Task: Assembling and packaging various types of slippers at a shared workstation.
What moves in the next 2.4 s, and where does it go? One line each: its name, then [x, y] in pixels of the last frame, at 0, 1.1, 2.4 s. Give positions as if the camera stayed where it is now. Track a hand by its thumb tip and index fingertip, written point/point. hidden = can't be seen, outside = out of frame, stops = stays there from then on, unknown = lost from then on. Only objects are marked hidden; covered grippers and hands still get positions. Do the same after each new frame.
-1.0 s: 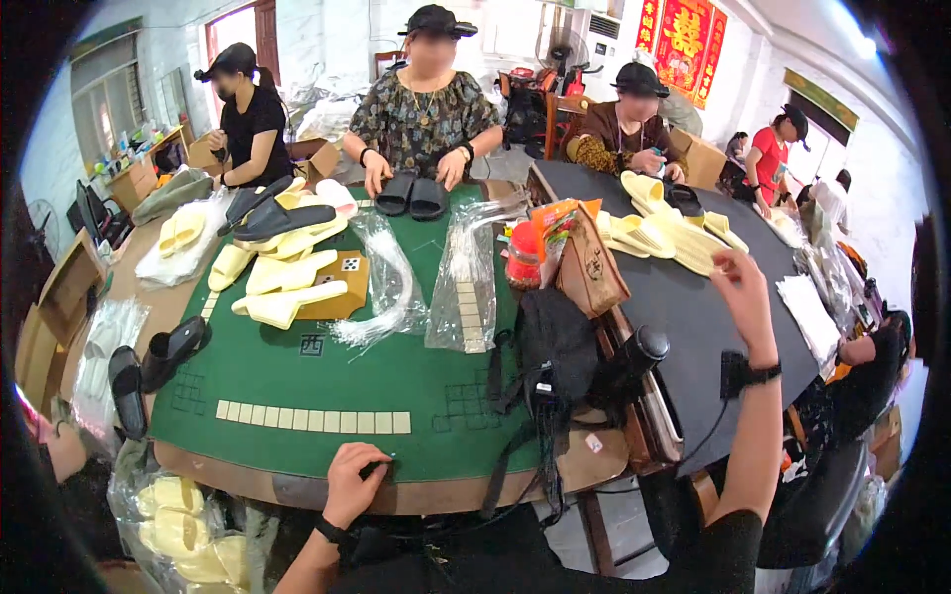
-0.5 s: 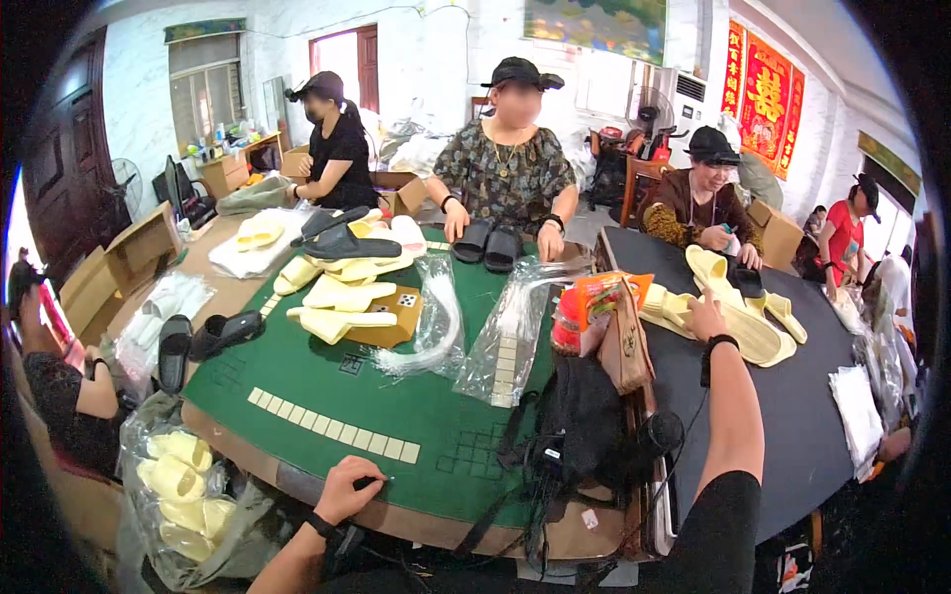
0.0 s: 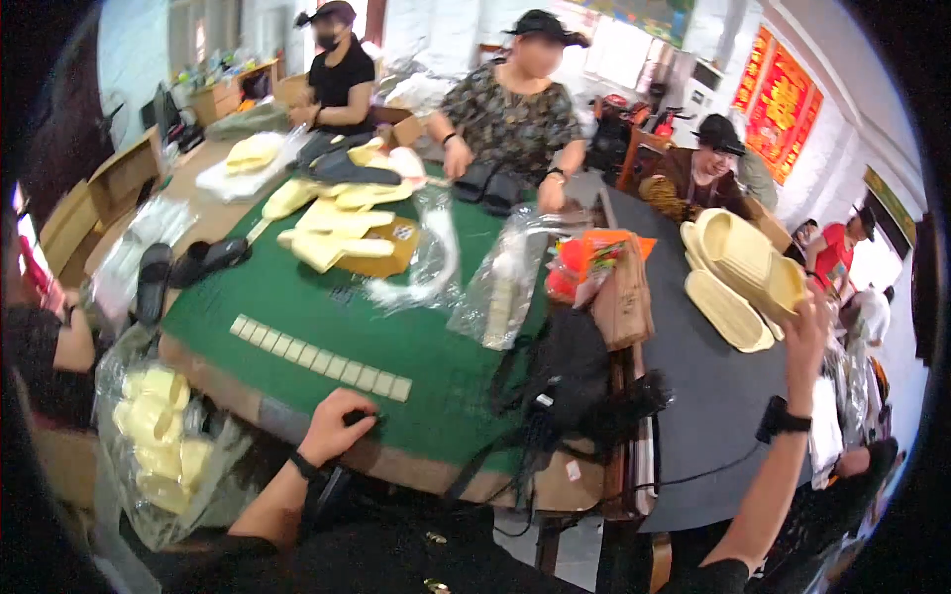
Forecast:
pale yellow slipper: [747, 255] [349, 364] [283, 336]
pale yellow slipper: [734, 276] [427, 342] [340, 345]
left hand: [371, 420]/[373, 405] [393, 406]/[371, 368] [350, 347]/[335, 347]
right hand: [788, 320]/[797, 309] [485, 372]/[498, 363] [427, 312]/[424, 308]

